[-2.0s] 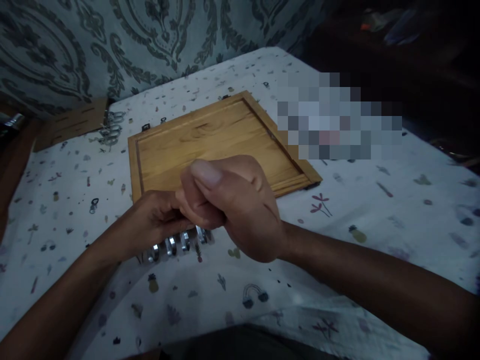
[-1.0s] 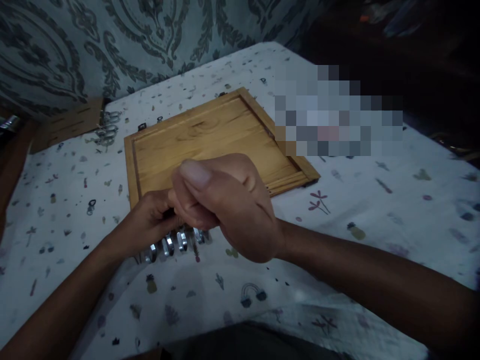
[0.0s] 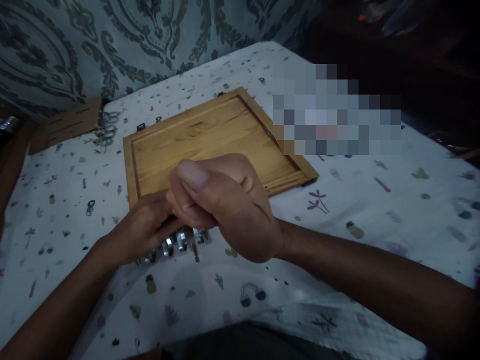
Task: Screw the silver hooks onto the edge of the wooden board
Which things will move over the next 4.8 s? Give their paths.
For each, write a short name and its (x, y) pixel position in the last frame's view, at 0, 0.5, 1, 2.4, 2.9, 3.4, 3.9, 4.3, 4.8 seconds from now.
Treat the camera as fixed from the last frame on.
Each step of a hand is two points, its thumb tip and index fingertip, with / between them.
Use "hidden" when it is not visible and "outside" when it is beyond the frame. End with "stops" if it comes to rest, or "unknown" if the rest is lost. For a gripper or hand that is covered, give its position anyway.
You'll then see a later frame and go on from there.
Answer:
left hand: (191, 218)/(200, 219) (194, 225)/(204, 225) (185, 218)/(193, 216) (204, 238)/(195, 218) (202, 236)/(196, 220) (206, 240)/(195, 220) (194, 245)/(193, 224) (193, 241)/(196, 224) (195, 241)/(195, 223)
right hand: (175, 168)/(230, 215) (171, 169)/(227, 223) (156, 152)/(218, 222) (176, 169)/(216, 221) (175, 171)/(220, 225) (167, 169)/(221, 217) (165, 163)/(225, 216) (165, 160)/(227, 217) unknown

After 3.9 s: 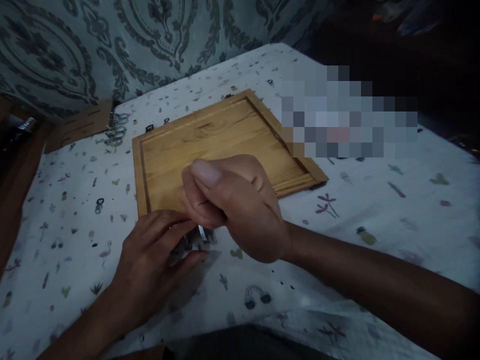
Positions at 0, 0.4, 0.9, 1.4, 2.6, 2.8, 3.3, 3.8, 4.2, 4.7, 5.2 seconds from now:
left hand: (200, 245)/(199, 224) (199, 241)/(203, 224) (201, 241)/(201, 223) (208, 238)/(199, 221) (206, 245)/(201, 217) (189, 223)/(192, 225) (197, 220)/(199, 223) (206, 242)/(204, 216) (210, 240)/(207, 220) (208, 239)/(207, 218) (148, 207)/(151, 198)
right hand: (180, 164)/(234, 216) (180, 161)/(236, 217) (173, 168)/(239, 218) (179, 170)/(235, 217) (184, 161)/(224, 219) (189, 160)/(227, 217) (182, 153)/(232, 212) (181, 155)/(227, 216) (182, 156)/(225, 217) (184, 154)/(228, 215) (173, 162)/(222, 216)

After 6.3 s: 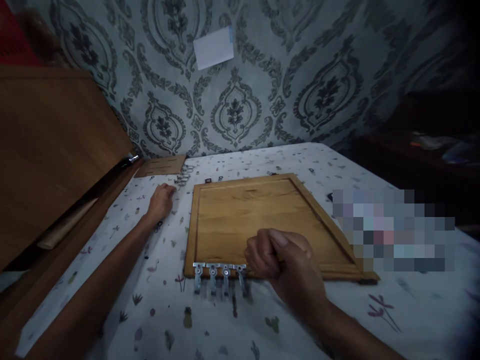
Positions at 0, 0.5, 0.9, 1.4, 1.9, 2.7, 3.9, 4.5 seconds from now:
left hand: (179, 193)/(177, 187) (179, 189)/(176, 184) (180, 190)/(177, 191) (174, 189)/(171, 187) (177, 189)/(174, 184) (207, 217)/(206, 212) (244, 265)/(242, 272) (246, 270)/(233, 276)
right hand: (265, 226)/(279, 269) (265, 230)/(283, 274) (269, 231)/(282, 275) (266, 225)/(278, 270) (267, 225)/(279, 268) (270, 229)/(282, 274) (270, 229)/(286, 274) (270, 228)/(288, 275)

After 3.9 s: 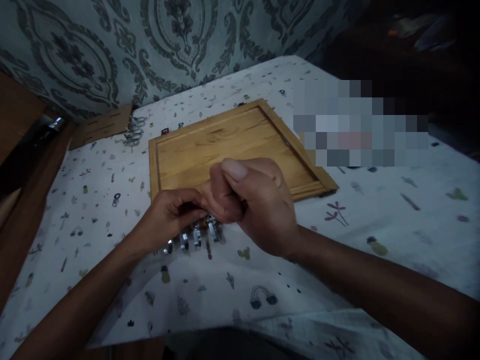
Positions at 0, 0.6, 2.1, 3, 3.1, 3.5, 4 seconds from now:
left hand: (210, 214)/(209, 220) (213, 217)/(201, 227) (211, 217)/(210, 226) (207, 247)/(212, 217) (205, 245)/(210, 213) (202, 215)/(206, 218) (206, 217)/(207, 227)
right hand: (214, 159)/(244, 215) (216, 158)/(247, 216) (215, 164)/(242, 219) (210, 161)/(242, 218) (210, 161)/(240, 219) (202, 169)/(241, 219) (202, 167)/(240, 220)

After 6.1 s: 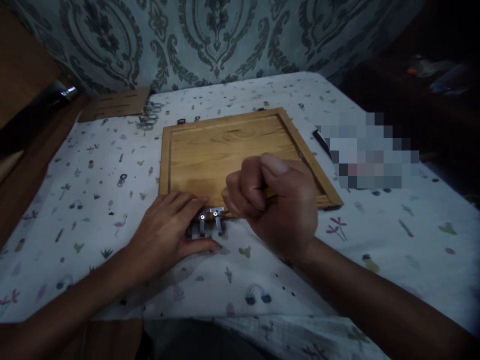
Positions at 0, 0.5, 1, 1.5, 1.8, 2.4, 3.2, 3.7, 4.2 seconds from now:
yellow and black screwdriver: (269, 192) (270, 192) (270, 189) (270, 189) (276, 187) (274, 187) (271, 187) (256, 187) (230, 204)
left hand: (222, 245)/(209, 205) (217, 235)/(215, 214) (224, 232)/(214, 217) (222, 236)/(214, 215) (214, 238)/(218, 214) (217, 239)/(216, 213) (225, 234)/(214, 215) (224, 235)/(213, 218) (222, 234)/(212, 220)
right hand: (257, 147)/(269, 211) (250, 152)/(268, 213) (251, 153)/(271, 213) (252, 154)/(271, 212) (262, 146)/(276, 206) (276, 143)/(273, 209) (246, 149)/(272, 206) (235, 155)/(270, 201) (184, 150)/(251, 211)

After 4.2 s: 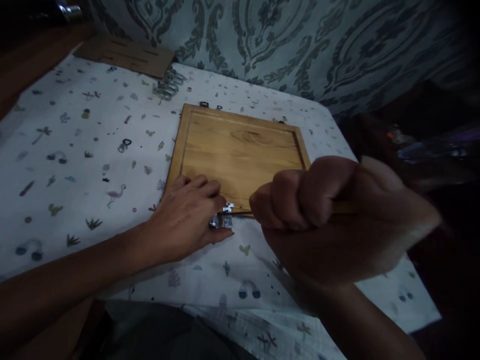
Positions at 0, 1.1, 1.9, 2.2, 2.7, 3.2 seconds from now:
yellow and black screwdriver: (337, 207) (290, 208) (290, 187) (291, 191) (300, 183) (310, 189)
right hand: (306, 132)/(338, 218) (264, 141)/(301, 226) (332, 127)/(293, 194) (329, 158)/(286, 180) (351, 166)/(306, 149) (320, 186)/(326, 169)

